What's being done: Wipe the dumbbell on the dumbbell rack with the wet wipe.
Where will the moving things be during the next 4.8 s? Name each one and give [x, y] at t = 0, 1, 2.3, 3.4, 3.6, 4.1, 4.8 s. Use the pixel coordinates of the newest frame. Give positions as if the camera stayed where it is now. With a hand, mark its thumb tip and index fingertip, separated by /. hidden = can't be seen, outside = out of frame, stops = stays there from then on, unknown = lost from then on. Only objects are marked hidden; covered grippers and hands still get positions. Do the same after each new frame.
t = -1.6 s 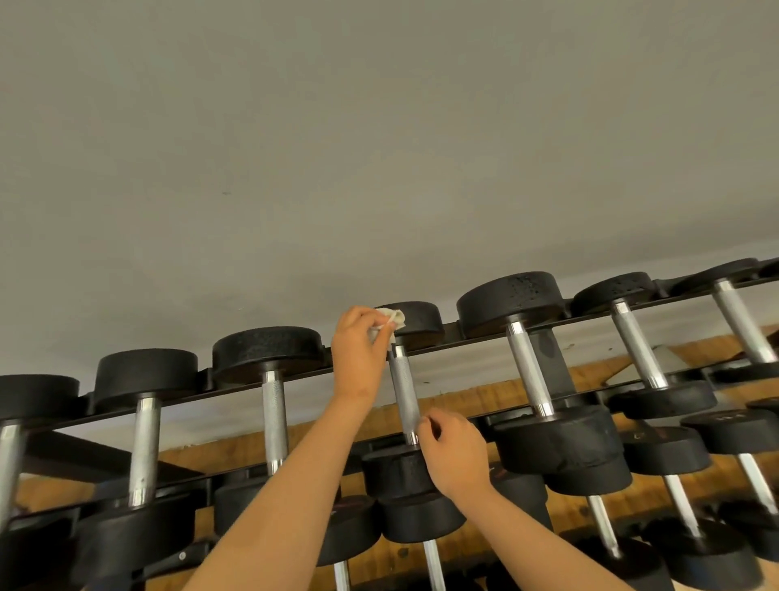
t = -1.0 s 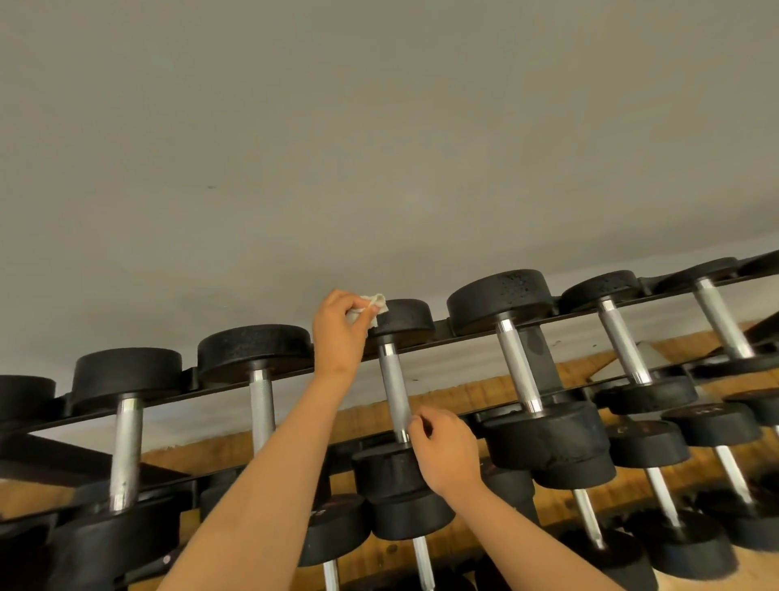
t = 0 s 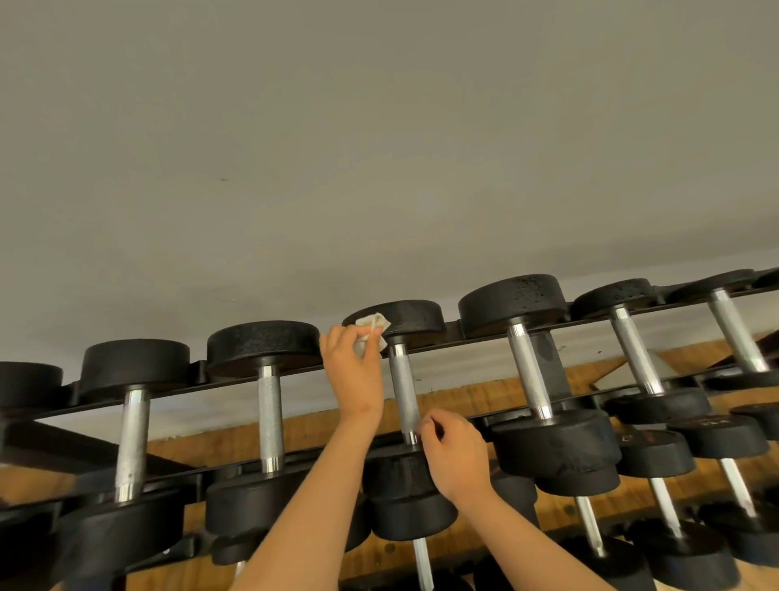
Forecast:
crumpled white wet wipe: [372, 329] [353, 323] [344, 331] [346, 352] [348, 347] [342, 343] [347, 324]
left hand: [377, 329]/[374, 334] [350, 326]/[349, 320] [340, 342]/[340, 331] [345, 355]/[352, 351] [345, 352]/[347, 342] [339, 353]/[336, 345] [346, 337]/[343, 324]

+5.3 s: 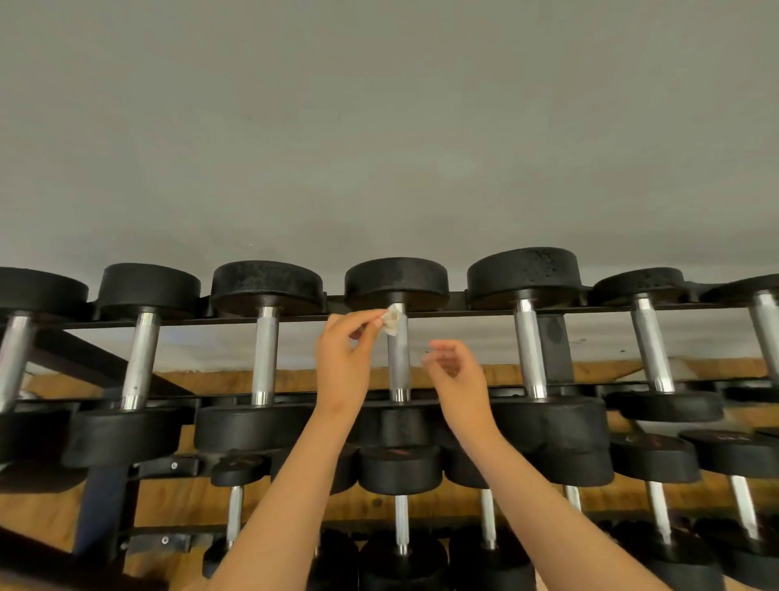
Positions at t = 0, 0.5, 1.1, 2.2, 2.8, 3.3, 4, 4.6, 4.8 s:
crumpled white wet wipe: [393, 319] [403, 280] [389, 272] [432, 277] [449, 282] [454, 280] [450, 284] [447, 289] [449, 293]
left hand: [378, 323]/[385, 306] [391, 284]/[394, 276] [376, 365]/[375, 363] [371, 375]/[381, 378] stops
right hand: [424, 359]/[425, 345] [395, 277]/[388, 268] [400, 270]/[397, 269] [442, 279]/[436, 264] [451, 292]/[451, 277] [451, 298]/[453, 282] [425, 324]/[446, 287] [431, 323]/[446, 290] [444, 324]/[451, 289]

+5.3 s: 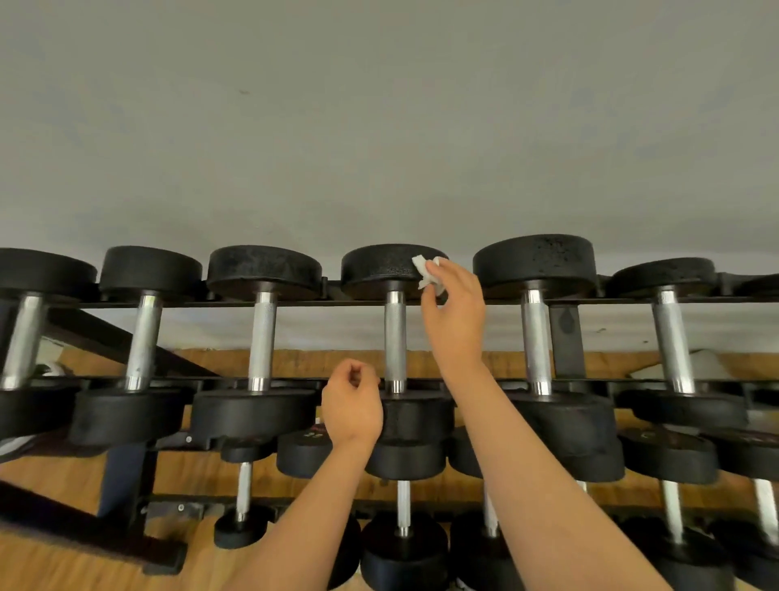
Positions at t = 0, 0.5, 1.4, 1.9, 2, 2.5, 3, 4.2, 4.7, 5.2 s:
crumpled white wet wipe: [427, 273] [506, 310] [549, 249] [545, 242] [550, 242] [565, 261] [567, 244] [592, 242] [603, 272] [604, 260]
left hand: [363, 369]/[375, 378] [454, 362]/[457, 361] [541, 373]/[555, 378] [542, 377]/[556, 383] [542, 377]/[556, 383] [540, 378]/[556, 384] [538, 377]/[554, 385] stops
right hand: [428, 288]/[429, 262] [501, 322]/[507, 303] [553, 263]/[546, 250] [554, 267]/[548, 235] [559, 271]/[553, 237] [568, 294]/[566, 256] [574, 270]/[565, 237] [586, 269]/[594, 234] [592, 301]/[602, 259] [588, 285]/[600, 250]

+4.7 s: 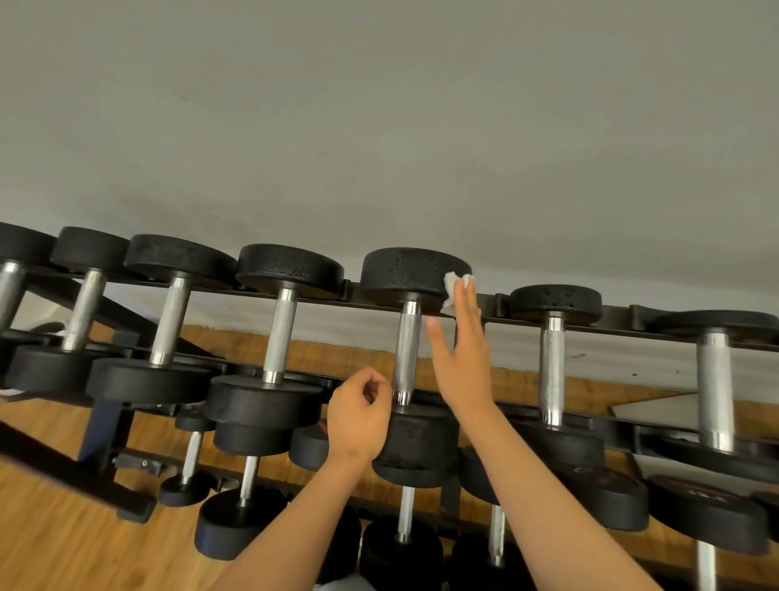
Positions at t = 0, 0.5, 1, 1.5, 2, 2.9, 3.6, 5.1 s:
crumpled white wet wipe: [454, 289] [464, 278] [471, 268] [474, 290] [476, 289] [473, 293] [452, 267] [401, 254]
right hand: [432, 316]/[463, 277] [437, 300]/[470, 267] [459, 283]/[478, 262] [438, 307]/[474, 280] [428, 325]/[466, 283] [435, 330]/[470, 282] [420, 305]/[462, 256] [407, 260]/[401, 249]

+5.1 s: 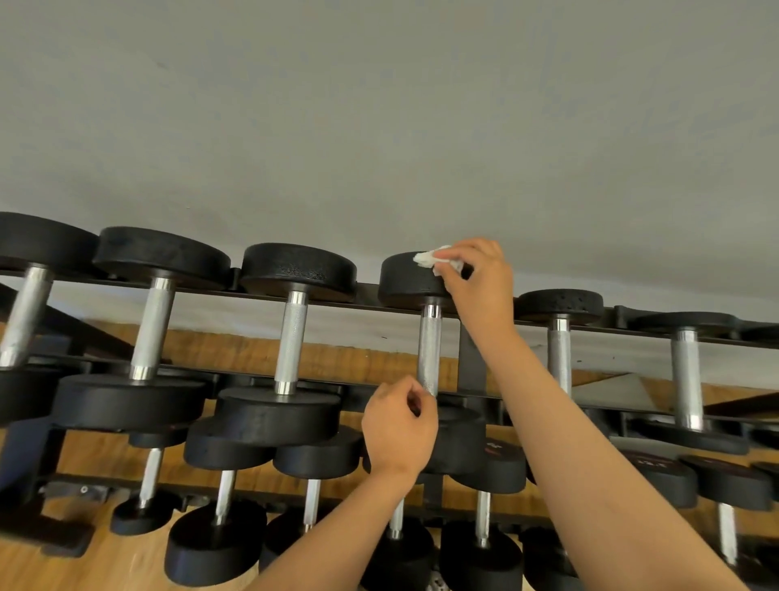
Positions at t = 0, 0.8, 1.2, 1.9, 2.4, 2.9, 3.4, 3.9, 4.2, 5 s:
crumpled white wet wipe: [435, 260] [419, 258] [423, 276] [442, 278] [443, 274] [419, 255] [415, 262] [394, 272] [386, 270] [376, 283]
left hand: [427, 391]/[431, 403] [429, 393]/[432, 402] [428, 378]/[428, 364] [437, 281]/[442, 268] [442, 270]/[441, 268] [414, 250]/[415, 248] [408, 266]/[412, 257] [389, 279]/[392, 260] [383, 276]/[380, 259] [374, 291]/[373, 279]
right hand: [440, 265]/[435, 255] [426, 265]/[420, 261] [425, 283]/[425, 269] [461, 356]/[468, 334] [433, 396]/[423, 402] [436, 397]/[425, 404] [438, 397]/[426, 405] [439, 398]/[426, 407] stops

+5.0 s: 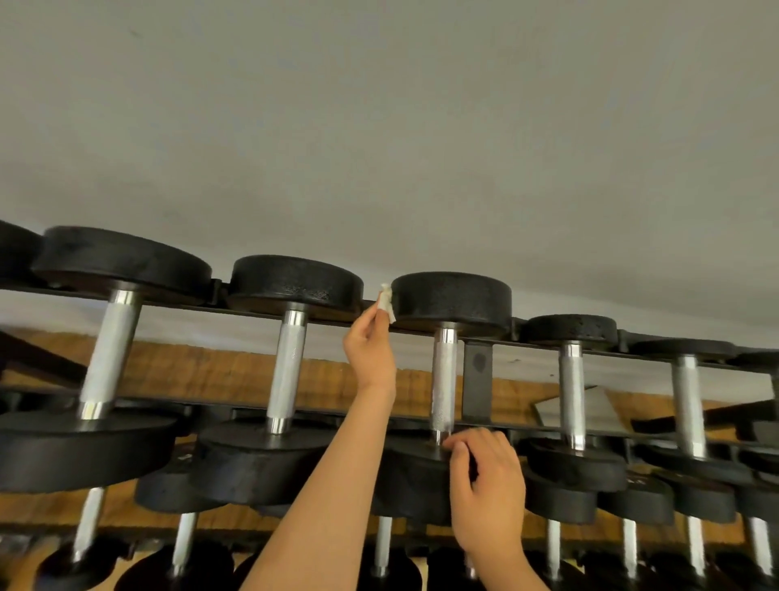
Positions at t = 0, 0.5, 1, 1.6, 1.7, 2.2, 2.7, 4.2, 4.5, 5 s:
crumpled white wet wipe: [385, 302] [385, 299] [384, 315] [400, 317] [411, 305] [423, 286] [391, 289] [432, 346] [434, 342] [438, 361]
left hand: [382, 312]/[380, 298] [380, 309]/[378, 298] [381, 323]/[386, 312] [393, 322]/[386, 306] [409, 310]/[401, 290] [420, 295]/[421, 278] [388, 298]/[386, 281] [436, 351]/[439, 356] [437, 352]/[429, 337] [428, 350]/[434, 342]

